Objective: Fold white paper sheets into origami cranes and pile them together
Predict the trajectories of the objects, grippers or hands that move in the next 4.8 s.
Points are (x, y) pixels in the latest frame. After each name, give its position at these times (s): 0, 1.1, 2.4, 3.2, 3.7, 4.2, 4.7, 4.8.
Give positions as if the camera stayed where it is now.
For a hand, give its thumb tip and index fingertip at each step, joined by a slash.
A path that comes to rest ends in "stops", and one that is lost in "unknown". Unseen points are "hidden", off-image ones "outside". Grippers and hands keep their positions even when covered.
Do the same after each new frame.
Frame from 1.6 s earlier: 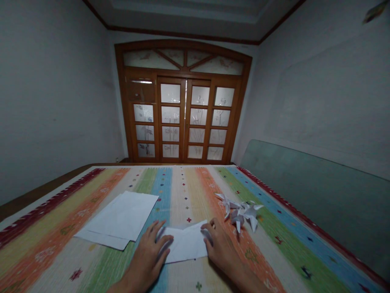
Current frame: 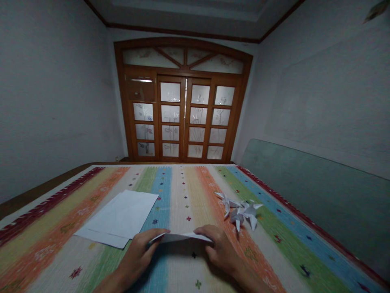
white origami paper: (181, 237) (186, 247) (178, 245) (177, 248) (181, 251) (184, 251) (186, 250) (186, 249)
left hand: (160, 239)/(169, 235) (171, 254)/(181, 233) (168, 244)/(172, 229) (172, 238)/(174, 228) (175, 243)/(177, 230) (177, 247)/(178, 232) (175, 247)/(174, 226) (174, 247)/(174, 228)
right hand: (208, 249)/(194, 236) (195, 241)/(192, 231) (190, 244)/(189, 262) (188, 250)/(185, 241) (186, 254)/(181, 248) (186, 254)/(184, 247) (186, 250)/(188, 241) (185, 251)/(186, 243)

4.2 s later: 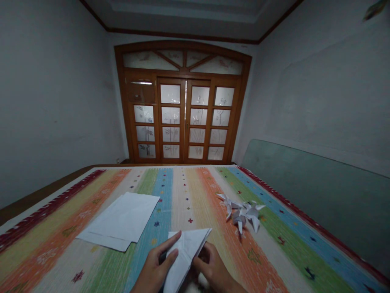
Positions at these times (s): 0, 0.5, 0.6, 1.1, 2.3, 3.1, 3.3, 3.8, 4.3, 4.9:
white origami paper: (186, 254) (188, 252) (188, 252) (190, 253) (184, 255) (182, 259) stops
left hand: (180, 250)/(180, 234) (177, 249)/(176, 228) (176, 250)/(176, 230) (177, 274)/(178, 234) (172, 253)/(177, 244) (163, 260)/(183, 245) (168, 267)/(183, 244) (169, 263)/(182, 244) (170, 252)/(179, 247) (171, 244)/(176, 238)
right hand: (188, 256)/(186, 249) (189, 253)/(190, 243) (188, 254)/(188, 245) (185, 263)/(182, 263) (198, 247)/(192, 241) (201, 260)/(185, 250) (199, 263)/(183, 247) (193, 271)/(183, 243) (195, 253)/(187, 250) (197, 243)/(195, 242)

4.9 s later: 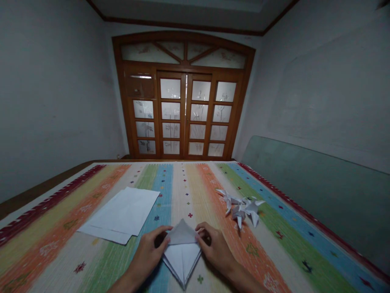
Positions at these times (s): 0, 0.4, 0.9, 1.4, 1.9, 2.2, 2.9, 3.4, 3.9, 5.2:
white origami paper: (182, 252) (183, 252) (183, 252) (183, 252) (182, 254) (183, 257) (181, 262) (179, 262) (184, 259) (184, 257)
left hand: (171, 237)/(175, 232) (170, 238)/(174, 232) (170, 237)/(175, 229) (174, 239)/(178, 234) (177, 240)/(179, 234) (178, 244)/(178, 236) (175, 247)/(180, 241) (165, 253)/(179, 235) (175, 254)/(176, 236) (170, 248)/(177, 238)
right hand: (196, 237)/(195, 235) (197, 238)/(197, 240) (199, 235)/(192, 235) (196, 238)/(189, 231) (194, 245)/(190, 226) (192, 254)/(189, 228) (193, 261)/(186, 226) (189, 260)/(184, 231) (193, 248)/(188, 238) (197, 245)/(190, 234)

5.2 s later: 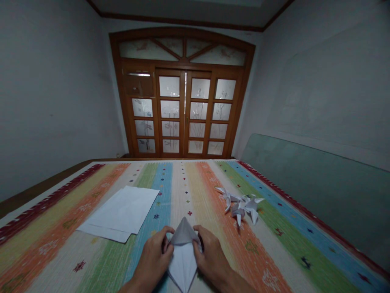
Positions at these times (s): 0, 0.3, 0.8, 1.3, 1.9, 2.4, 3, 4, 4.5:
white origami paper: (183, 254) (184, 254) (181, 256) (178, 259) (182, 264) (183, 270) stops
left hand: (170, 246)/(176, 235) (175, 241)/(178, 232) (173, 240)/(174, 243) (173, 238)/(173, 242) (180, 245)/(180, 250) (180, 251)/(179, 258) (184, 254)/(188, 253) (185, 254)/(188, 253) (183, 252)/(184, 260)
right hand: (197, 242)/(189, 232) (193, 242)/(187, 231) (192, 236)/(186, 233) (189, 243)/(183, 241) (188, 251)/(188, 252) (189, 253)/(188, 255) (191, 256)/(187, 258) stops

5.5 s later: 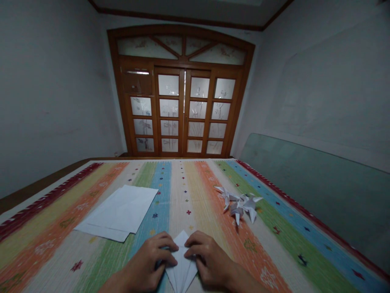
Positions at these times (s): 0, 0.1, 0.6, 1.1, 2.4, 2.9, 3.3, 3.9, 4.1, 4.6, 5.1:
white origami paper: (182, 264) (182, 264) (183, 264) (184, 262) (180, 250) (181, 251) (182, 252) stops
left hand: (164, 263)/(179, 269) (167, 261)/(180, 268) (171, 264)/(182, 262) (171, 268)/(188, 256) (178, 258)/(172, 246) (155, 261)/(177, 238) (170, 267)/(178, 240) (170, 260)/(182, 248) (169, 257)/(185, 248) (172, 245)/(179, 238) (175, 243)/(179, 233)
right hand: (196, 261)/(183, 260) (194, 262)/(183, 262) (191, 259)/(182, 262) (192, 245)/(189, 242) (193, 243)/(185, 238) (198, 248)/(186, 247) (199, 260)/(183, 246) (187, 284)/(182, 244) (186, 285)/(181, 245) (194, 246)/(186, 235) (193, 248)/(184, 235)

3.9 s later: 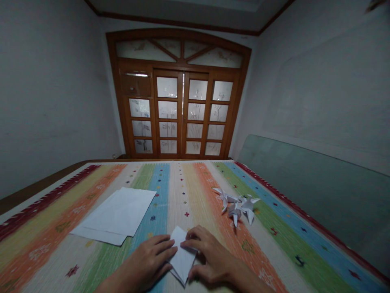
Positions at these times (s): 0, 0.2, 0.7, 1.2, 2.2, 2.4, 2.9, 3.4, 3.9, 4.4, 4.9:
white origami paper: (182, 256) (182, 259) (181, 258) (181, 258) (182, 254) (182, 254) (182, 252) (182, 256) (182, 256) (182, 257) (179, 266)
left hand: (168, 264)/(180, 251) (167, 260)/(183, 250) (171, 247)/(178, 240) (173, 246)/(177, 235) (173, 252)/(180, 245) (172, 252)/(180, 240) (173, 253)/(182, 249) (172, 258)/(183, 247) (170, 260)/(181, 236) (172, 258)/(182, 235) (177, 264)/(183, 264)
right hand: (185, 288)/(180, 247) (184, 289)/(179, 248) (192, 249)/(184, 238) (192, 250)/(183, 237) (191, 245)/(184, 235) (190, 240)/(186, 231) (194, 244)/(190, 227) (190, 245)/(188, 232) (189, 243)/(188, 237) (193, 249)/(188, 236) (185, 264)/(184, 247)

